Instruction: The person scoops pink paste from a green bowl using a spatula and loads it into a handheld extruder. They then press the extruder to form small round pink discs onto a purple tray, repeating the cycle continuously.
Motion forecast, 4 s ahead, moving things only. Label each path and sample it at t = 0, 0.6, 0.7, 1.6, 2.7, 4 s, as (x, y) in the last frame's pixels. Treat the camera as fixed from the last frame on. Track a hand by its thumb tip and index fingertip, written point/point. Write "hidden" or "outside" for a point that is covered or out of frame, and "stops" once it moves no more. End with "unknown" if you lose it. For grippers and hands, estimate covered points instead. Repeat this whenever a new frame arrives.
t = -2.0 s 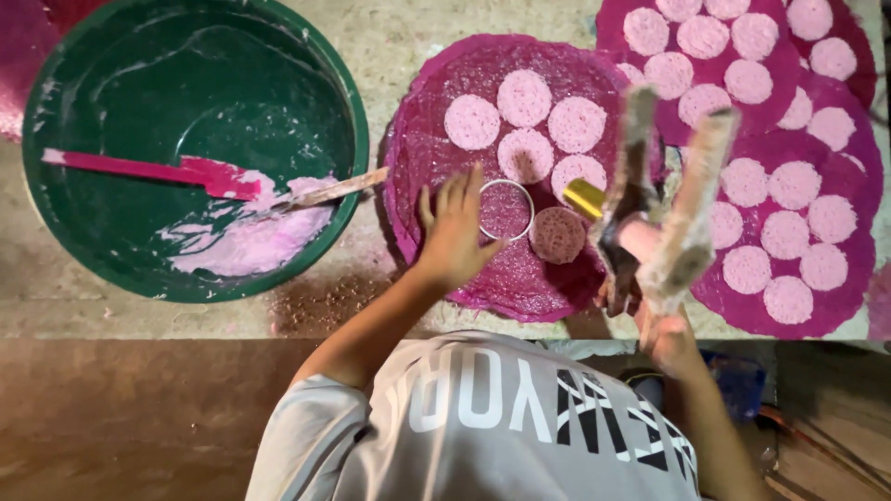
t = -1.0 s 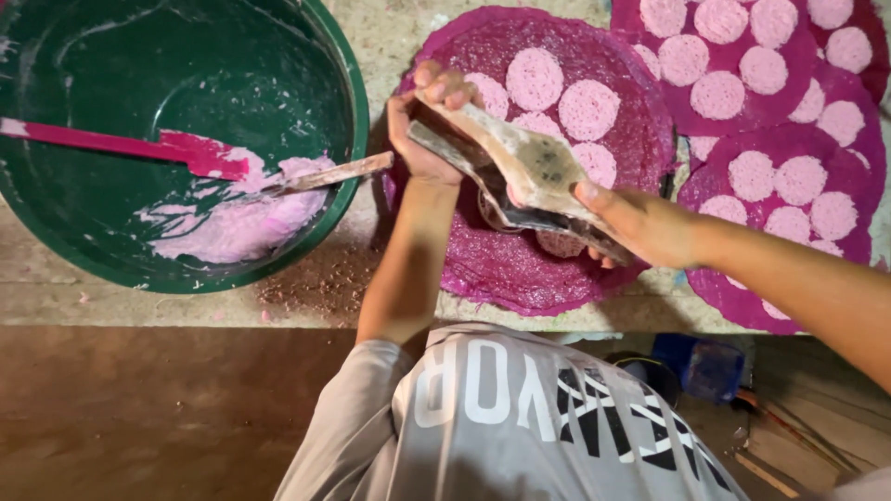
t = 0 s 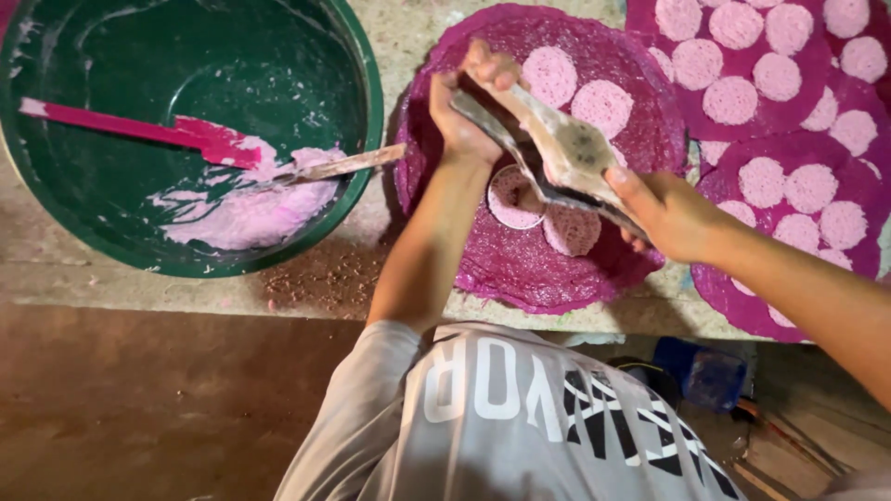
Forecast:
wooden hand extruder with brass nozzle: (557, 160) (567, 152) (603, 158) (686, 219) (661, 204) (517, 151)
white ring mold: (517, 196) (517, 196) (517, 196) (520, 199) (472, 165) (519, 163)
left hand: (453, 64)/(473, 63) (466, 67)/(497, 61) (510, 147)/(508, 113) (523, 237)/(523, 157) (493, 228)/(482, 212) (308, 101)/(366, 45)
right hand: (608, 173)/(617, 229) (623, 194)/(593, 201) (656, 220)/(607, 207) (723, 291)/(651, 247) (699, 271)/(636, 229) (592, 153)/(571, 210)

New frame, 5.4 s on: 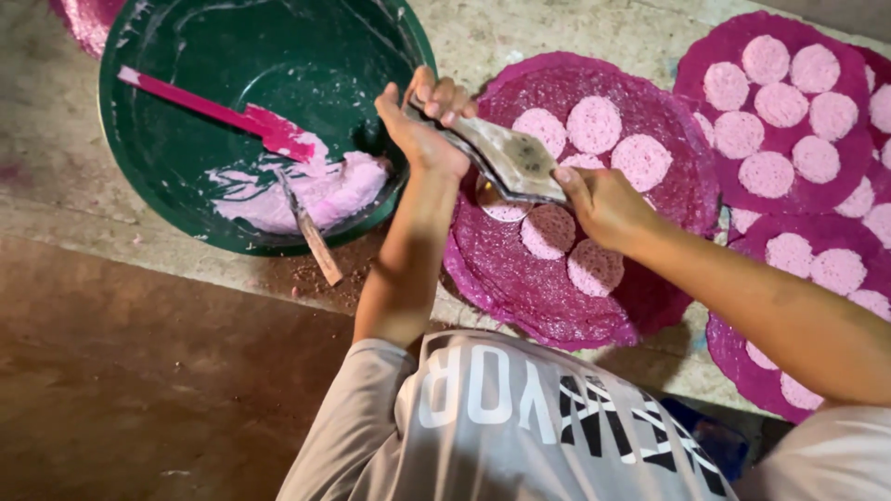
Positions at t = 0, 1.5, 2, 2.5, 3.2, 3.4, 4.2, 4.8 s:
wooden hand extruder with brass nozzle: (515, 164) (295, 358) (198, 115) (273, 169) (292, 173) (283, 161) (316, 134) (312, 129)
flat wooden scraper stick: (309, 230) (309, 230) (309, 230) (425, 154) (379, 234) (364, 247) (413, 175) (380, 187)
left hand: (393, 84)/(422, 104) (426, 292)/(446, 272) (257, 177)/(261, 168) (314, 198)/(308, 173) (335, 206)/(317, 159) (331, 202)/(311, 147) (325, 180)/(311, 102) (336, 177)/(318, 88)
right hand: (559, 168)/(567, 205) (483, 433)/(489, 382) (402, 215)/(410, 154) (483, 195)/(487, 187) (427, 276)/(413, 246) (417, 278)/(392, 253) (406, 189)/(382, 159) (369, 195)/(367, 170)

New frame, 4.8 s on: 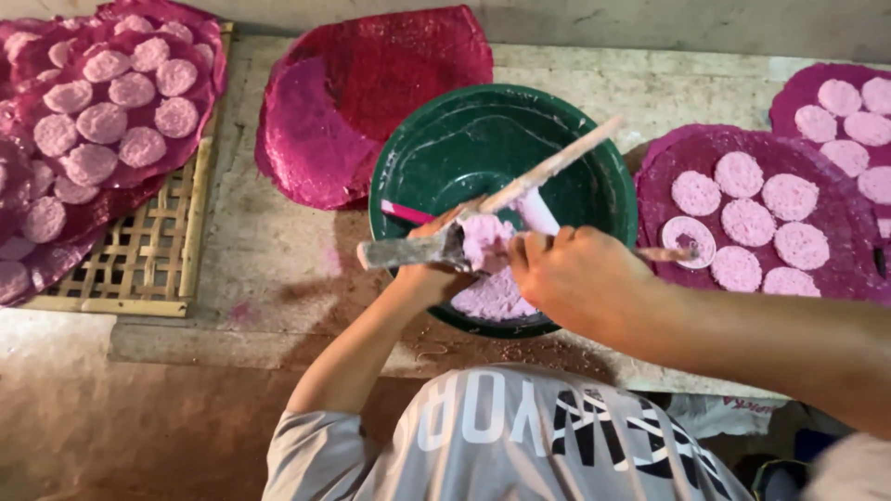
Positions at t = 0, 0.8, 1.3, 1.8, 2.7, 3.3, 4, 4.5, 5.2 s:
wooden hand extruder with brass nozzle: (480, 223) (435, 192) (393, 184) (392, 158) (569, 202) (731, 272) (756, 306) (775, 225) (737, 198)
flat wooden scraper stick: (592, 252) (551, 203) (594, 224) (502, 247) (589, 250) stops
left hand: (503, 255)/(481, 193) (441, 222)/(416, 152) (410, 186)/(404, 160) (428, 178)/(388, 125) (521, 271)/(540, 254) (675, 280)/(667, 251) (781, 370)/(791, 294) (660, 153)/(732, 127) (648, 140)/(684, 125)
right hand: (549, 263)/(544, 245) (657, 247)/(613, 204) (594, 242)/(567, 212) (530, 265)/(519, 240) (648, 230)/(647, 154) (883, 306)/outside (812, 331)/(809, 253) (864, 230)/(810, 279) (802, 216)/(784, 265)

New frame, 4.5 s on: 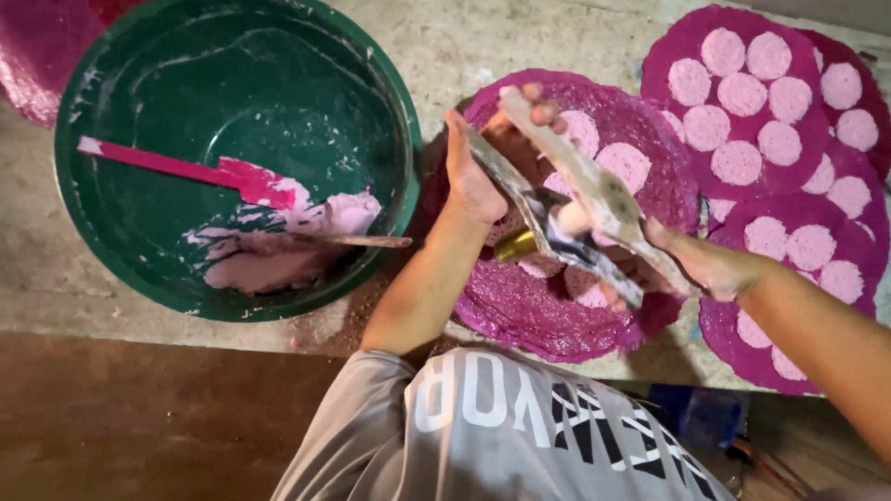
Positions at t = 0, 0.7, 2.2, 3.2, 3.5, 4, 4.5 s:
wooden hand extruder with brass nozzle: (578, 209) (552, 172) (729, 276) (708, 247) (687, 229) (586, 208) (546, 164)
white ring mold: (495, 220) (495, 220) (513, 261) (510, 193) stops
round magenta mesh sheet with pink discs: (571, 216) (571, 216) (571, 216) (553, 176) (567, 176) (600, 193) (600, 193)
round purple tray stacked with mesh sheets: (568, 220) (568, 220) (568, 220) (552, 180) (566, 183) (596, 199) (596, 199)
left hand: (445, 111)/(534, 87) (458, 88)/(499, 74) (511, 298)/(498, 210) (424, 185)/(426, 153) (437, 152)/(436, 140) (455, 118)/(478, 84) (420, 67)/(461, 76)
right hand: (661, 218)/(615, 259) (611, 197)/(596, 243) (768, 352)/(667, 294) (756, 323)/(649, 271) (734, 295)/(639, 264) (656, 232)/(585, 253) (601, 171)/(597, 232)

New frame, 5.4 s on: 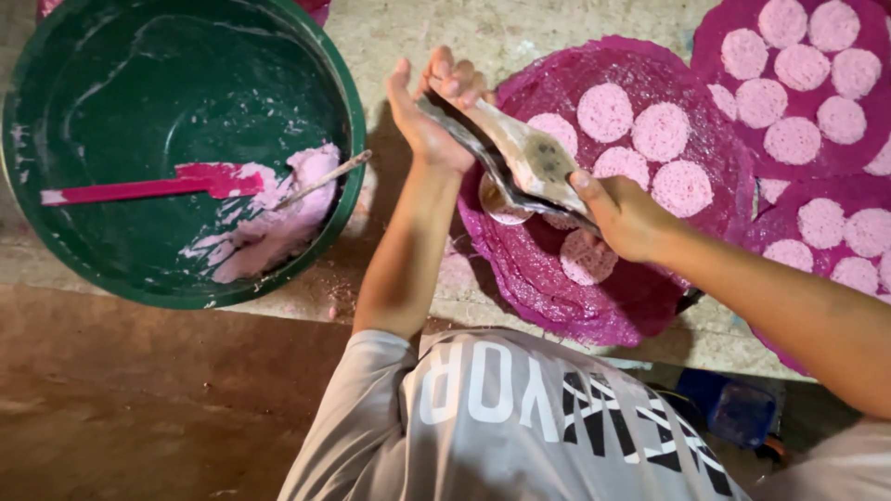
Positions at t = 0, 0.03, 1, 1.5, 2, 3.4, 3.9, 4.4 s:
wooden hand extruder with brass nozzle: (526, 167) (529, 167) (606, 179) (741, 211) (409, 64) (349, 98) stops
white ring mold: (507, 196) (507, 196) (515, 201) (515, 186) (386, 284) (315, 267) hidden hidden
round magenta mesh sheet with pink discs: (607, 185) (607, 185) (607, 185) (607, 185) (607, 185) (553, 188) (569, 195) (596, 202)
left hand: (401, 64)/(438, 81) (409, 67)/(444, 84) (508, 201)/(502, 132) (514, 226)/(493, 133) (398, 309)/(374, 239) (470, 148)/(463, 136) (487, 141)/(476, 130) (552, 130)/(543, 120)
right hand: (578, 174)/(583, 226) (583, 174)/(587, 227) (651, 235)/(597, 218) (743, 282)/(668, 255) (429, 135)/(446, 117) (660, 225)/(684, 217) (694, 221)/(700, 217) (761, 227)/(756, 219)

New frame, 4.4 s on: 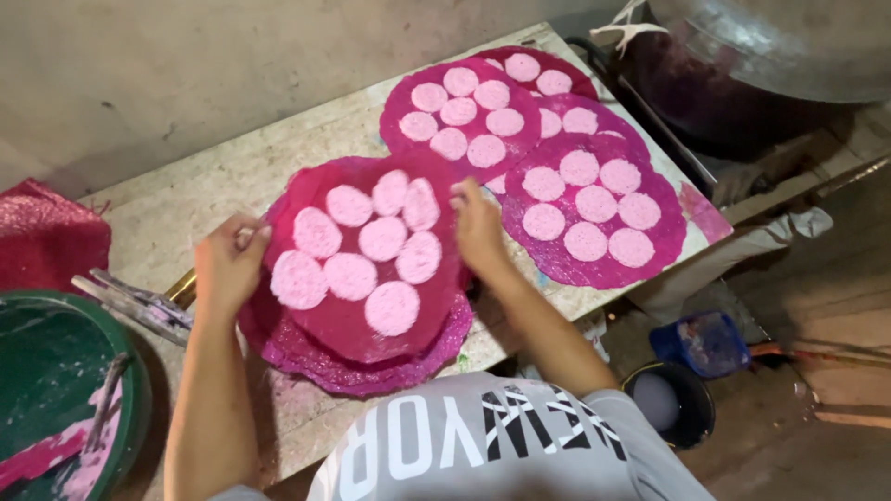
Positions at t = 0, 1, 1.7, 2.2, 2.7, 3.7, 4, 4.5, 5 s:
wooden hand extruder with brass nozzle: (146, 309) (146, 309) (146, 309) (146, 309) (146, 309) (257, 201) (196, 442) outside outside
round magenta mesh sheet with pink discs: (365, 253) (626, 201) (631, 195) (631, 195) (631, 195) (631, 195) (631, 195) hidden hidden
left hand: (269, 233)/(264, 230) (545, 152)/(547, 153) (518, 134)/(516, 125) (247, 285)/(242, 271) (273, 408)/(238, 394) (269, 321)/(249, 283) (232, 450)/(263, 403) outside outside
right hand: (458, 199)/(454, 196) (742, 178)/(740, 173) (743, 224)/(757, 224) (686, 264)/(700, 269) (367, 263)/(367, 247) (314, 252)/(315, 250) (289, 405)/(277, 351) outside outside

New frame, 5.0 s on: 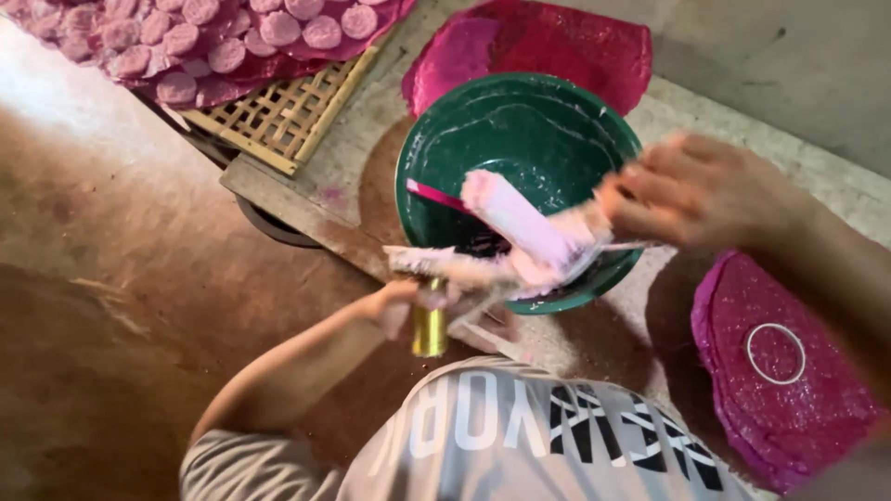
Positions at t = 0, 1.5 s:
wooden hand extruder with brass nozzle: (501, 264) (413, 177)
pink spatula: (443, 199) (539, 239)
left hand: (435, 299)/(470, 286) (432, 212)/(422, 187)
right hand: (626, 204)/(610, 196) (537, 215)/(531, 219)

